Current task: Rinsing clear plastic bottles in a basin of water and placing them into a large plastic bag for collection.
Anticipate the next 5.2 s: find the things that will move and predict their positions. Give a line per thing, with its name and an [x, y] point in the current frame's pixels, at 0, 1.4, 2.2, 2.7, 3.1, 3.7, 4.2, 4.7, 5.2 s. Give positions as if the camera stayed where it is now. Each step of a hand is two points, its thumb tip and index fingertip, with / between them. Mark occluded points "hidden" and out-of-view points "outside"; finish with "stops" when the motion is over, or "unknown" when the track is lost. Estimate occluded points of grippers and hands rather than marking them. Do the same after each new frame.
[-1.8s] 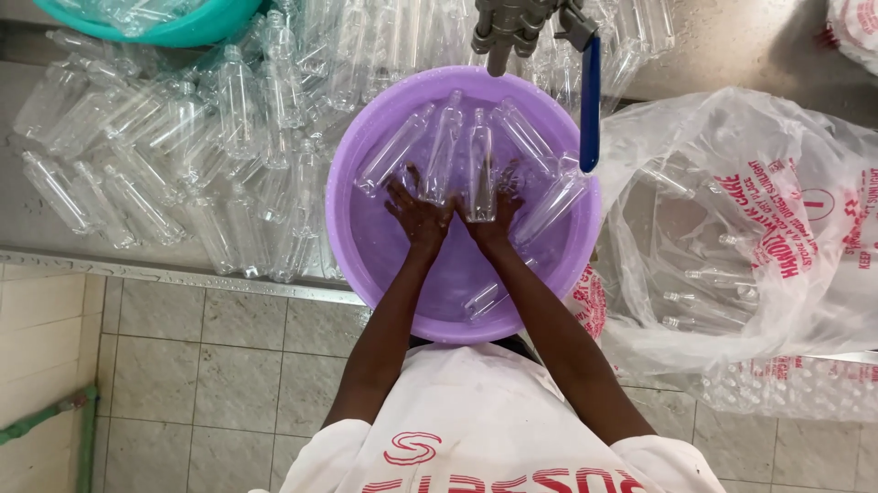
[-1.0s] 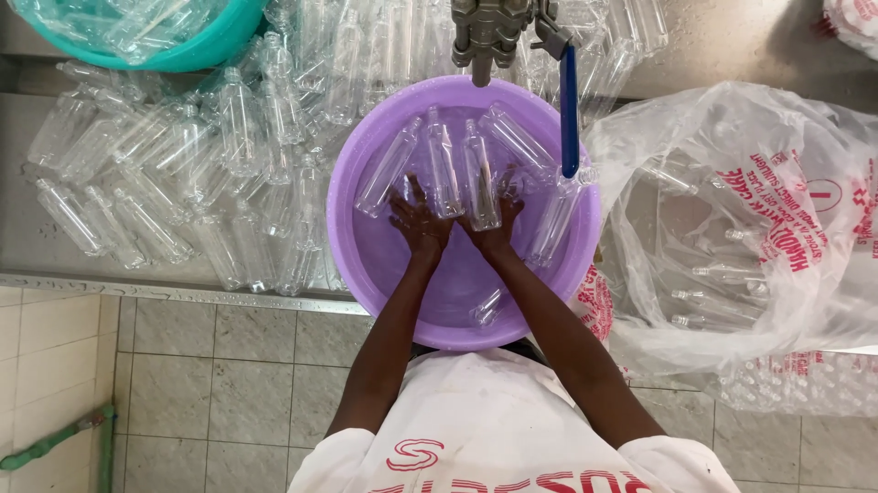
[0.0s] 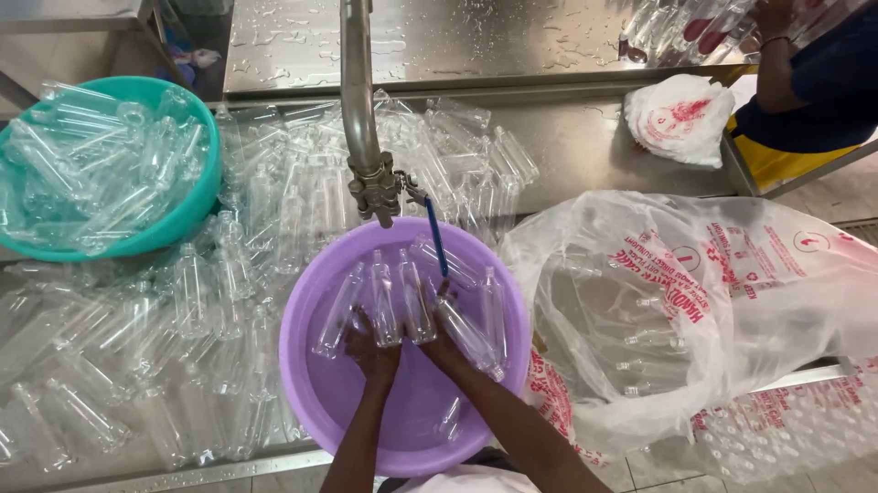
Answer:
bunch of clear plastic bottles: [405, 329] [406, 331] [391, 330] [407, 376] [408, 372] [408, 385] [425, 365] [453, 369] [475, 385]
left hand: [408, 324]/[356, 304] [407, 335]/[357, 311] [395, 328]/[385, 326] [373, 350]/[383, 351] [357, 404]/[376, 358] [380, 366]/[373, 353] [390, 344]/[371, 333] [416, 350]/[383, 346] [443, 361]/[408, 354]
right hand: [409, 298]/[432, 277] [398, 317]/[422, 278] [412, 329]/[413, 294] [434, 322]/[414, 335] [426, 355]/[432, 332] [421, 363]/[441, 340] [458, 361]/[463, 347] [486, 364]/[488, 361] [514, 398]/[485, 370]

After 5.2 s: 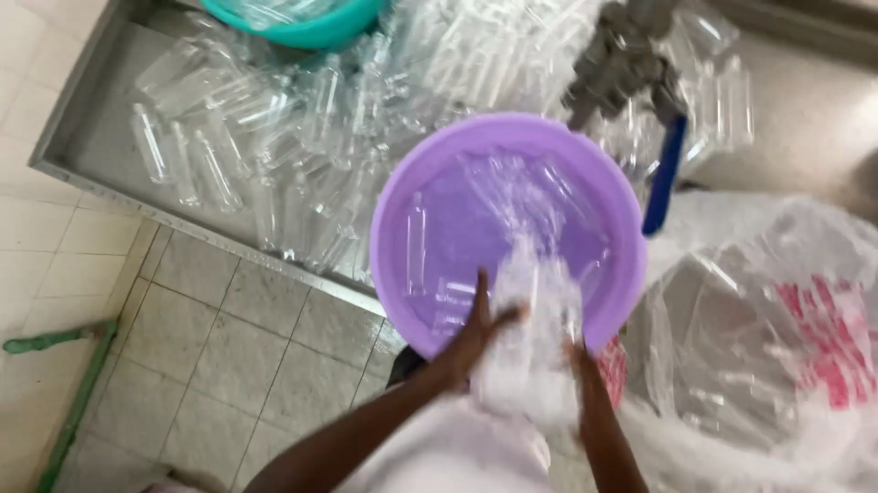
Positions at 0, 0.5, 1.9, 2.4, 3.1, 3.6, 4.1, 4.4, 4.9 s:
bunch of clear plastic bottles: [530, 333] [507, 330] [434, 272] [406, 237] [379, 217] [312, 110] hidden hidden hidden
left hand: [518, 302]/[480, 267] [483, 319]/[473, 266] [349, 254]/[403, 195] [311, 138]/[397, 161] [285, 144]/[352, 164] [316, 102]/[270, 55] [256, 83]/[211, 40] [204, 83]/[166, 55] [307, 184]/[299, 160]
right hand: [563, 370]/[546, 322] [538, 386]/[538, 336] [503, 285]/[467, 254] [436, 247]/[405, 225] [411, 207]/[421, 211] [319, 90]/[360, 60] [303, 100]/[358, 68] [311, 122]/[358, 79] [490, 281]/[512, 267]

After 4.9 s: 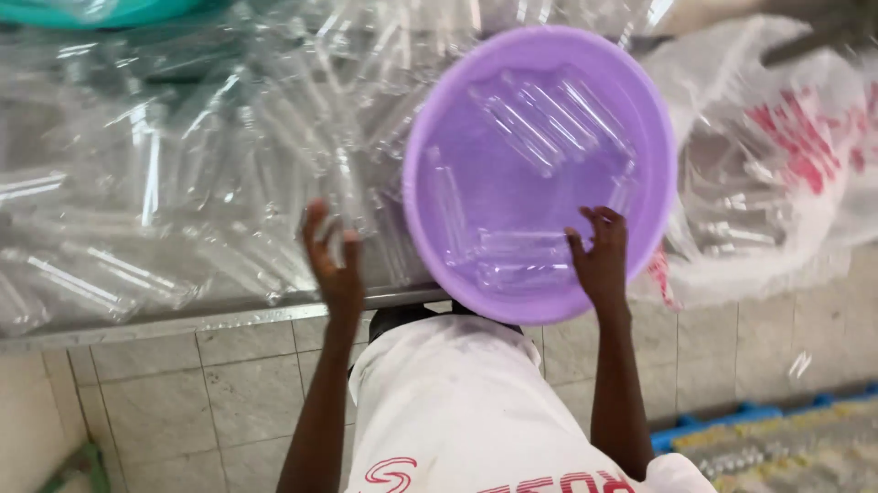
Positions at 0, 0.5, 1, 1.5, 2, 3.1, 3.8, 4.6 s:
bunch of clear plastic bottles: hidden hidden [561, 224] [545, 190] [523, 179] [519, 176] [522, 180] [516, 183]
left hand: [355, 238]/[320, 213] [510, 233]/[502, 189] [520, 230]/[494, 190] [540, 179]/[487, 142] [500, 190]/[480, 140] [519, 178]/[491, 155] [519, 179]/[494, 151] [519, 192]/[497, 146]
right hand: [561, 235]/[576, 212] [542, 244]/[575, 237] [515, 229]/[580, 199] [530, 227]/[581, 185] [525, 196]/[575, 159] [522, 176]/[560, 146] [523, 175]/[563, 153] [516, 182]/[553, 165]

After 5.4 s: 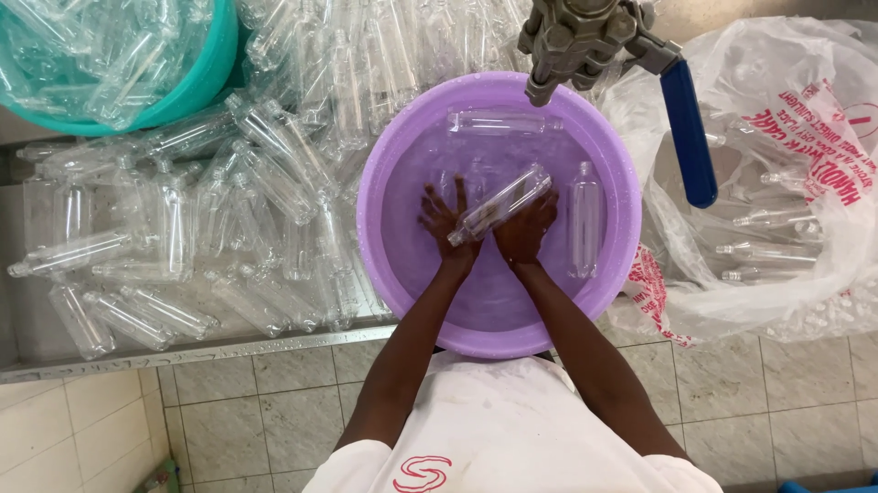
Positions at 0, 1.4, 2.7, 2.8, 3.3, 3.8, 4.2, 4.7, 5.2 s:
bunch of clear plastic bottles: [487, 212] [489, 220] [507, 264] [514, 294] [517, 298] [519, 308] [492, 273] [494, 287] [493, 282]
left hand: [488, 217]/[456, 178] [471, 196]/[445, 190] [454, 250]/[440, 228] [452, 258]/[438, 231] [465, 265]/[444, 243] [462, 263]/[437, 240] [467, 245]/[434, 233] [468, 270]/[439, 254] [458, 245]/[442, 235]
right hand: [500, 201]/[537, 189] [517, 193]/[509, 189] [557, 251]/[548, 234] [563, 285]/[556, 260] [554, 269]/[551, 261] [555, 284]/[563, 262] [532, 255]/[527, 244] [535, 281]/[538, 274] [532, 270]/[524, 259]

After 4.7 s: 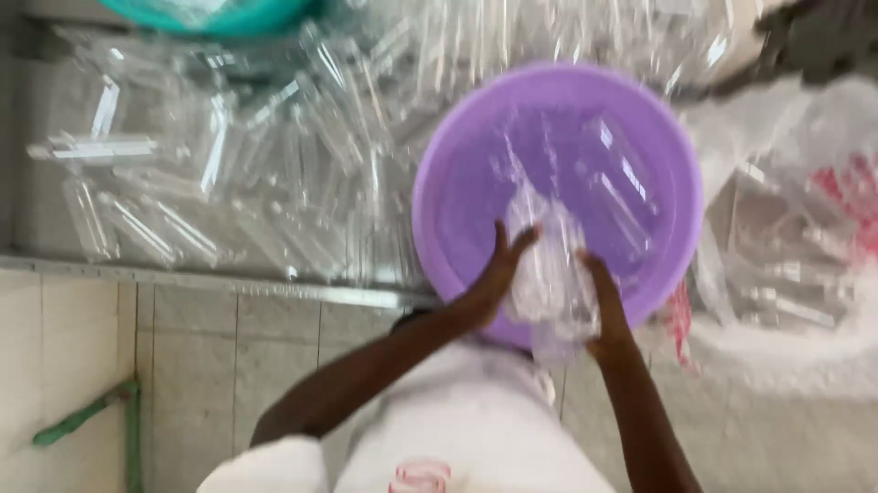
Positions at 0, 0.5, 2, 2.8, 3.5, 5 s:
bunch of clear plastic bottles: [551, 274] [542, 269] [424, 215] hidden hidden hidden
pair of clear plastic bottles: hidden [622, 216] [622, 216] [622, 216] [622, 216] [534, 203]
left hand: [544, 251]/[498, 228] [532, 223]/[499, 211] [391, 205]/[391, 190] [426, 93]/[378, 24] [510, 295]/[540, 251] [555, 210]/[538, 187]
right hand: [599, 278]/[590, 272] [580, 267]/[574, 253] [456, 190]/[471, 170] [643, 289]/[649, 269] [748, 302]/[746, 294] [634, 294]/[603, 275]

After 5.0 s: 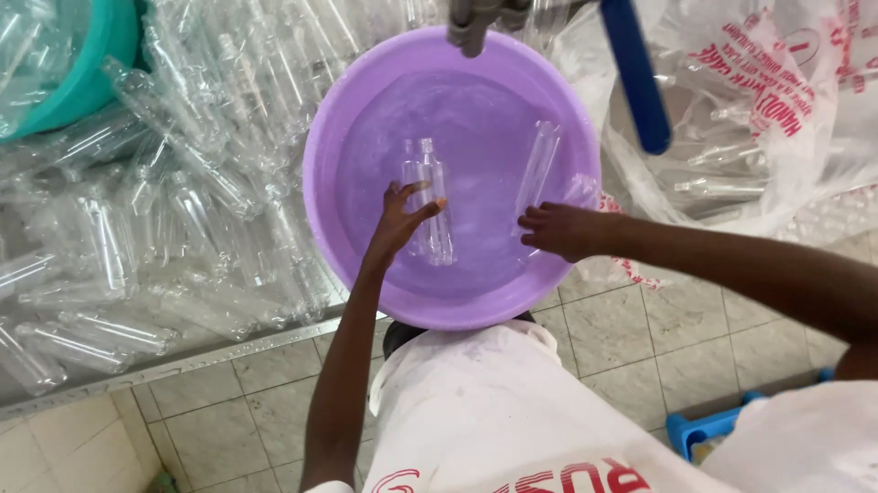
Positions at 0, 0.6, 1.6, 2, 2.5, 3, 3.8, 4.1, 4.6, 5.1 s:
pair of clear plastic bottles: [428, 203] [379, 201] [400, 167] stops
pair of clear plastic bottles: [546, 192] [478, 178] [467, 159] stops
left hand: [443, 205]/[427, 185] [419, 210]/[379, 187] [440, 179]/[392, 147] stops
right hand: [564, 246]/[527, 241] [484, 224]/[457, 193] [444, 177]/[470, 132] [444, 173]/[469, 130] stops

